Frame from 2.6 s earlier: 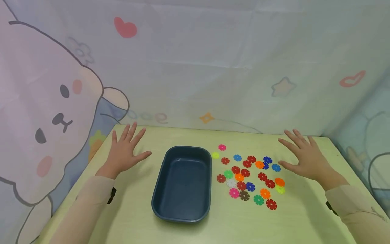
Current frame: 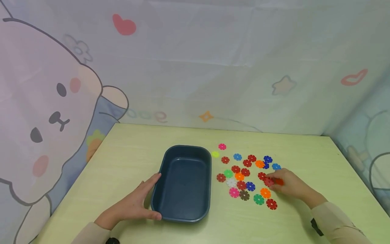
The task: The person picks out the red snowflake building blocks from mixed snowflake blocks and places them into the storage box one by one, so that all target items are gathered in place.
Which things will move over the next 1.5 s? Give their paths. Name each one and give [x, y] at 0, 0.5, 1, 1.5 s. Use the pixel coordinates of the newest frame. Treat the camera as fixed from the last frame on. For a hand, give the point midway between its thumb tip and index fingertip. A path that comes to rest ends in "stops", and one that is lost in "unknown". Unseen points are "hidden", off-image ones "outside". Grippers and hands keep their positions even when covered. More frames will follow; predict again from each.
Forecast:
red snowflake block: [269, 182] [270, 180] [256, 163] [220, 163]
right hand: [261, 179] [262, 178] [249, 162] [218, 164]

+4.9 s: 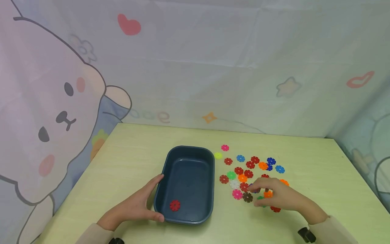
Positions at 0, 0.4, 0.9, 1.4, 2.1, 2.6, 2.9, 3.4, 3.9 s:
red snowflake block: [275, 208] [275, 208] [275, 208] [274, 207] [275, 207] [276, 208] [273, 205] [254, 186] [216, 175]
right hand: [245, 193] [264, 201] [266, 204] [265, 204] [265, 204] [266, 205] [263, 202] [246, 184] [215, 175]

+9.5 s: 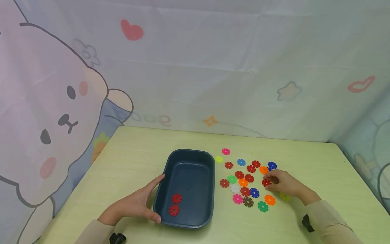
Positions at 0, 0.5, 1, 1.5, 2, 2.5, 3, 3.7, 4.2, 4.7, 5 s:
red snowflake block: [266, 182] [266, 182] [267, 182] [267, 182] [263, 180] [242, 169] [210, 169] [187, 175] [181, 182] [180, 188] [179, 188]
right hand: [258, 181] [259, 181] [259, 180] [258, 182] [255, 179] [235, 168] [206, 169] [184, 174] [179, 179] [178, 184] [178, 185]

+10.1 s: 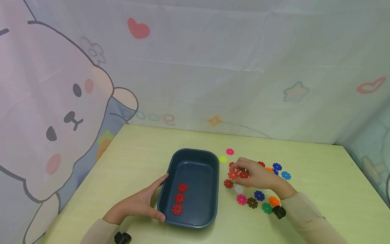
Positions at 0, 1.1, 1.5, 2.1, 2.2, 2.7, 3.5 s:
red snowflake block: [234, 174] [190, 172] [186, 172] [185, 177] stops
right hand: [228, 174] [188, 170] [185, 170] [184, 174] [184, 175] [183, 177] [194, 165]

